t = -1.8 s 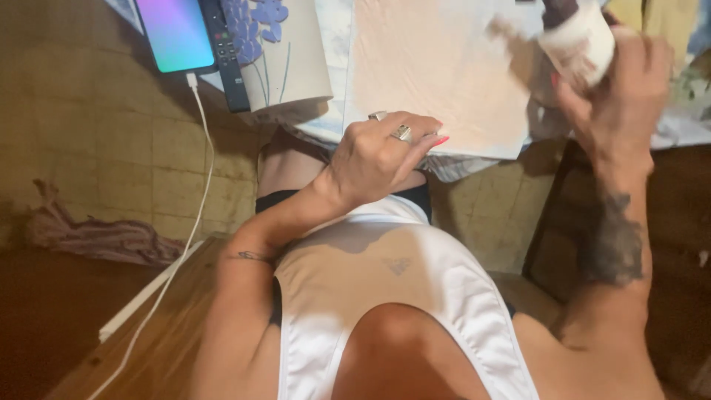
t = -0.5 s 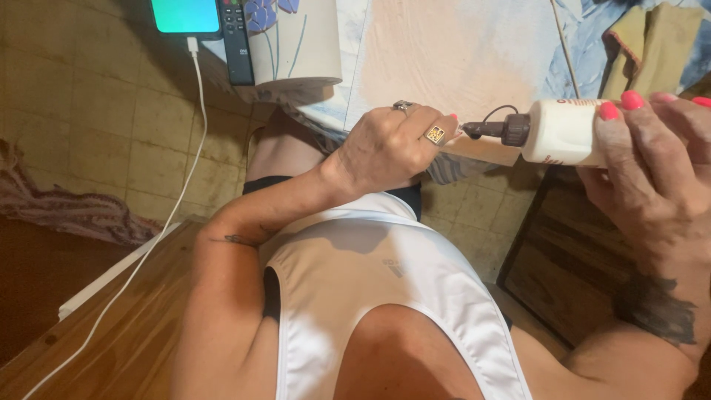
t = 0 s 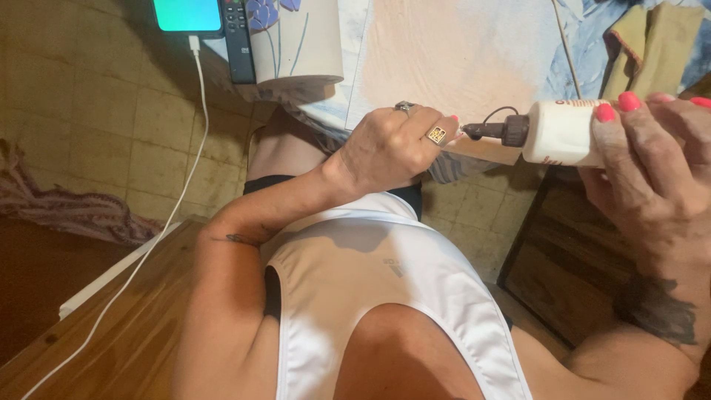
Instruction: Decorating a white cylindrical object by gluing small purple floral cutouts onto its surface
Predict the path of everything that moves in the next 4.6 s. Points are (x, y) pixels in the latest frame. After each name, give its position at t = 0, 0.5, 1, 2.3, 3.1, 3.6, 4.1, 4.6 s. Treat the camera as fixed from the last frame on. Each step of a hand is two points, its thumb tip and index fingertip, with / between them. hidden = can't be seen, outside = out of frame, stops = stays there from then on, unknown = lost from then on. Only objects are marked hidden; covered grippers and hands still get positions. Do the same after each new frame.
white glue bottle with brown nozzle: (570, 132) (574, 131) (592, 61) (590, 85) stops
small purple petal cutout: (459, 133) (460, 132) (441, 149) (422, 104) (396, 90) (337, 7) outside outside
left hand: (438, 117)/(438, 133) (434, 119)/(443, 134) (424, 145)/(437, 146) (416, 110)/(438, 103) (388, 97)/(412, 92) (314, 132)/(355, 98) (145, 13)/(198, 14) outside
right hand: (587, 134)/(604, 111) (591, 135)/(609, 110) (566, 76)/(624, 37) (423, 106)/(424, 103) (396, 91)/(398, 84) (349, 6)/outside outside outside

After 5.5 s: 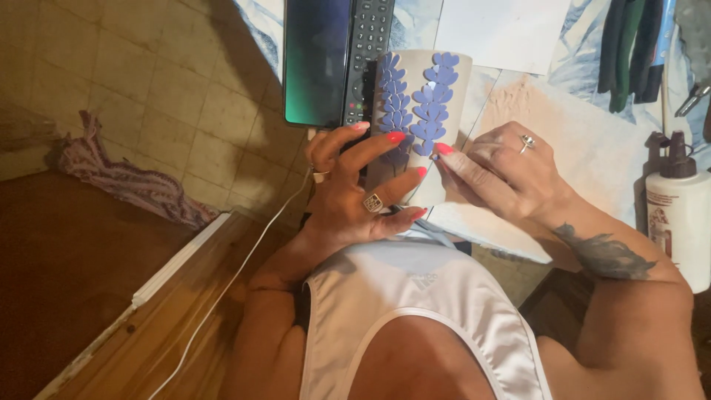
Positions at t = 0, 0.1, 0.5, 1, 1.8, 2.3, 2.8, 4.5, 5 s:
left hand: (424, 210)/(422, 179) (425, 209)/(423, 179) (425, 205)/(425, 177) (425, 201)/(426, 174) (425, 194)/(431, 168) (426, 196)/(430, 172) (424, 191)/(429, 171) (404, 194)/(412, 180) (462, 269)/(471, 269)

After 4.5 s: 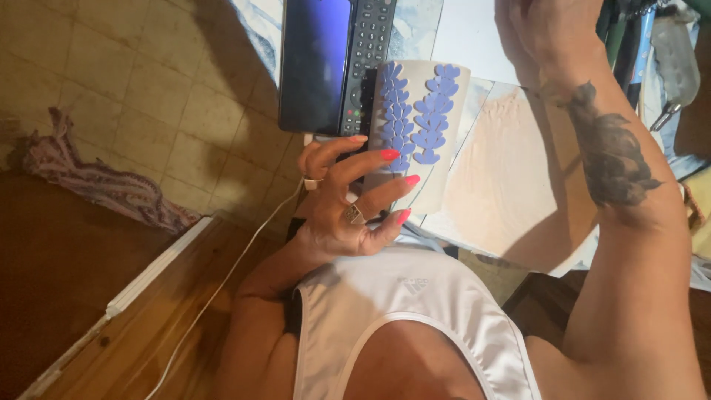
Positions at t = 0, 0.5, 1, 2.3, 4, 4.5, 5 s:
left hand: (402, 202)/(412, 188) (460, 277)/(472, 277) (487, 287)/(499, 285) (507, 268)/(515, 259) (481, 269)/(489, 253) (472, 277)/(495, 235) (477, 280)/(496, 237)

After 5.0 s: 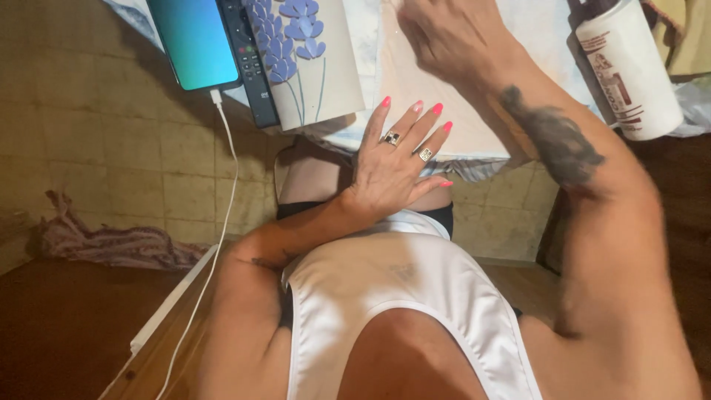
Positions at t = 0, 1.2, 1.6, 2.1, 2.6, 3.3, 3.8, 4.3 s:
left hand: (450, 183)/(448, 127) (448, 128)/(460, 113) (445, 126)/(454, 114) (439, 130)/(448, 121) (432, 143)/(443, 124) (441, 156)/(440, 131) (437, 164)/(442, 132) (452, 130)/(470, 104)

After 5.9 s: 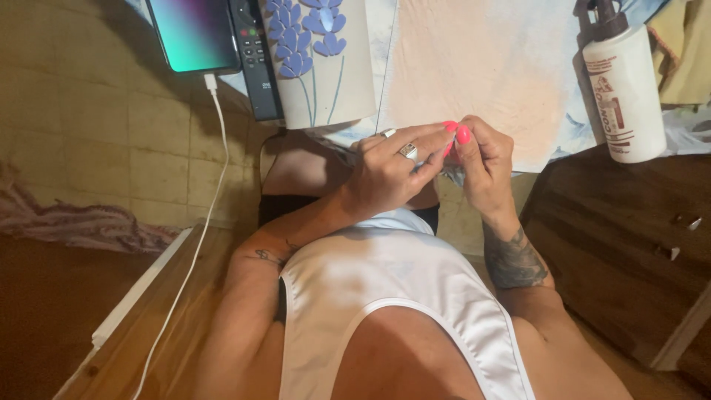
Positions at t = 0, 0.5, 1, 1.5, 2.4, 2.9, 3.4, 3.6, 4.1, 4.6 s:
small purple petal cutout: (455, 132) hidden hidden hidden (466, 129) hidden hidden hidden (472, 127) (464, 134)
left hand: (442, 140)/(457, 132) (443, 159)/(447, 135) (438, 170)/(438, 135) (456, 161)/(458, 130) (450, 137)/(459, 134) (452, 150)/(445, 120) (446, 162)/(441, 122) (452, 161)/(444, 124) (463, 155)/(478, 126) (452, 146)/(463, 127)
right hand: (460, 131)/(450, 158) (470, 118)/(479, 123) (434, 27)/(446, 45) (525, 114)/(534, 128) (473, 128)/(457, 143) (476, 121)/(484, 116) unknown

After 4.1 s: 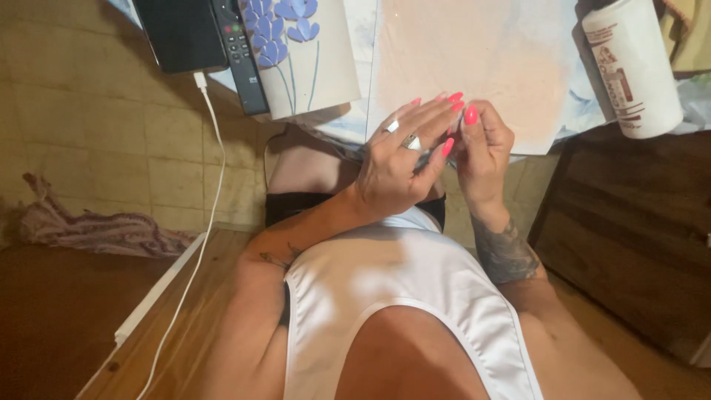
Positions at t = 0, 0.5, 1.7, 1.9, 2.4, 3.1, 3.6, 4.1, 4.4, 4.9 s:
small purple petal cutout: (462, 113) (451, 120) hidden hidden (465, 118) (477, 98) (474, 107) (472, 115) (471, 120) (466, 119)
left hand: (450, 140)/(461, 109) (437, 131)/(447, 111) (426, 157)/(423, 118) (427, 159)/(424, 119) (457, 135)/(480, 105) (471, 107)/(485, 84) (449, 130)/(463, 101) (445, 145)/(449, 100) (459, 143)/(477, 113) (454, 131)/(467, 107)
right hand: (474, 118)/(452, 128) (463, 120)/(441, 136) (432, 16)/(441, 24) (473, 97)/(473, 98) (473, 117)/(452, 128) (487, 95)/(464, 114) (441, 6)/(456, 19) (491, 104)/(494, 105) (481, 123)/(474, 136) (477, 115)/(466, 131)

